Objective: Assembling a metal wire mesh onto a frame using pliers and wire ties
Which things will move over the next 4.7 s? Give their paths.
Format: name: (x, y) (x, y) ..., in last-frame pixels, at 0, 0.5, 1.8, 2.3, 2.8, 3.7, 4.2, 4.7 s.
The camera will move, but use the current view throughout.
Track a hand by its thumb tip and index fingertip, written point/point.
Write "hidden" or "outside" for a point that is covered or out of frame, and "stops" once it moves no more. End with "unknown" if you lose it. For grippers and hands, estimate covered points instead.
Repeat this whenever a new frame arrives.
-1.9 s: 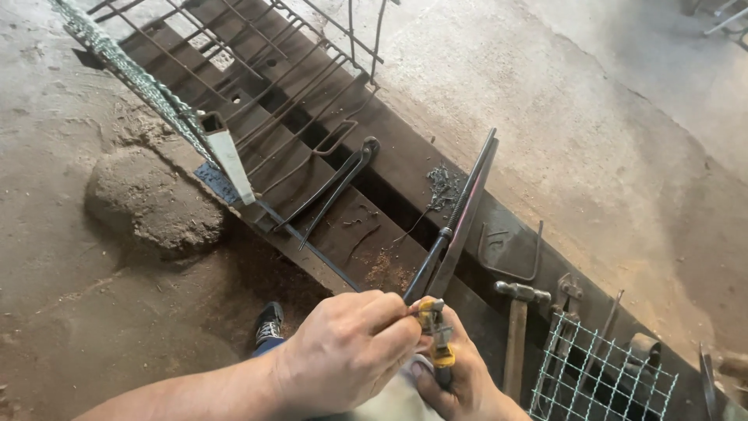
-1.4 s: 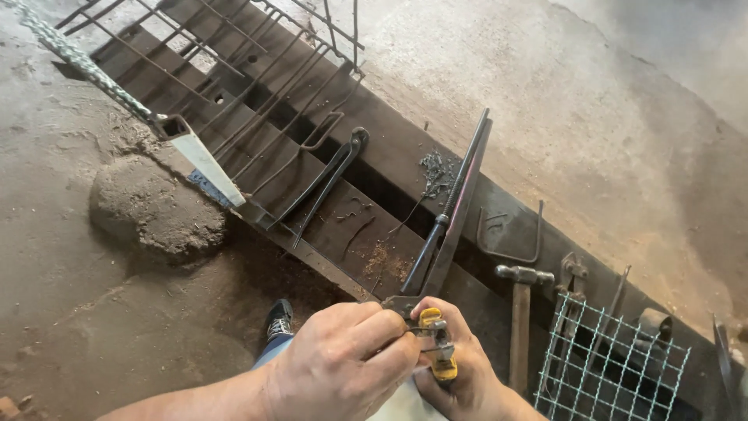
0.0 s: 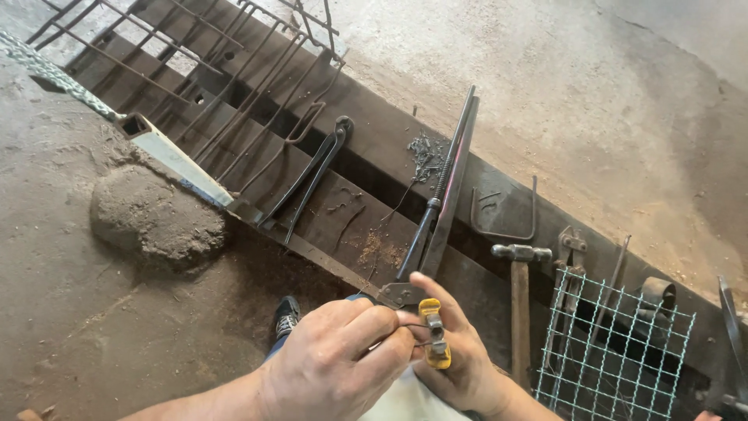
yellow-handled pliers: (435, 334) (455, 309) (477, 299) stops
short bent wire tie: (411, 334) (391, 308) (369, 354) (293, 350) (205, 366) (56, 393) (137, 342) (161, 342)
left hand: (404, 342)/(395, 349) (396, 321)/(382, 312) (372, 365)/(371, 368) (262, 361)/(274, 351) outside (70, 409)/(101, 377) (126, 352)/(136, 348) (140, 347)/(148, 345)
right hand: (414, 356)/(399, 324) (432, 325)/(430, 289) (377, 358)/(374, 346) (306, 354)/(304, 345) outside (27, 398)/(35, 393) (127, 346)/(140, 342) (278, 230)/(271, 246)

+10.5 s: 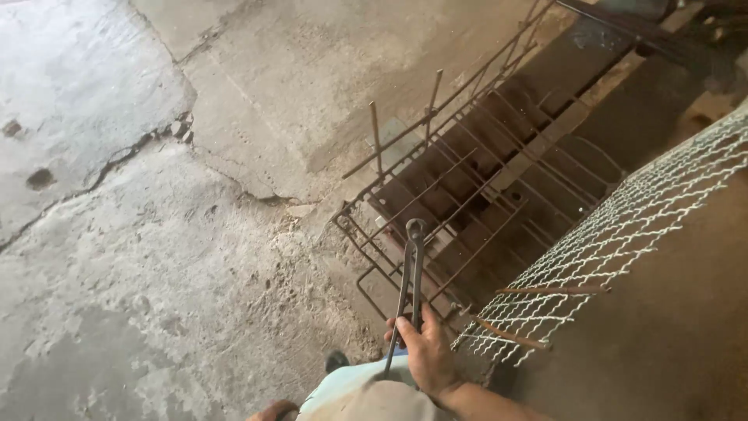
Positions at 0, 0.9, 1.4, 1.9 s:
long black pincers: (409, 287) (445, 250) (438, 255) (438, 255)
left hand: (295, 411)/(299, 410) (255, 294)/(263, 295) (351, 224)/(358, 229) (380, 216)/(383, 216)
right hand: (400, 317)/(396, 314) (399, 286)/(416, 268) (385, 390)/(390, 374) outside/(439, 414)

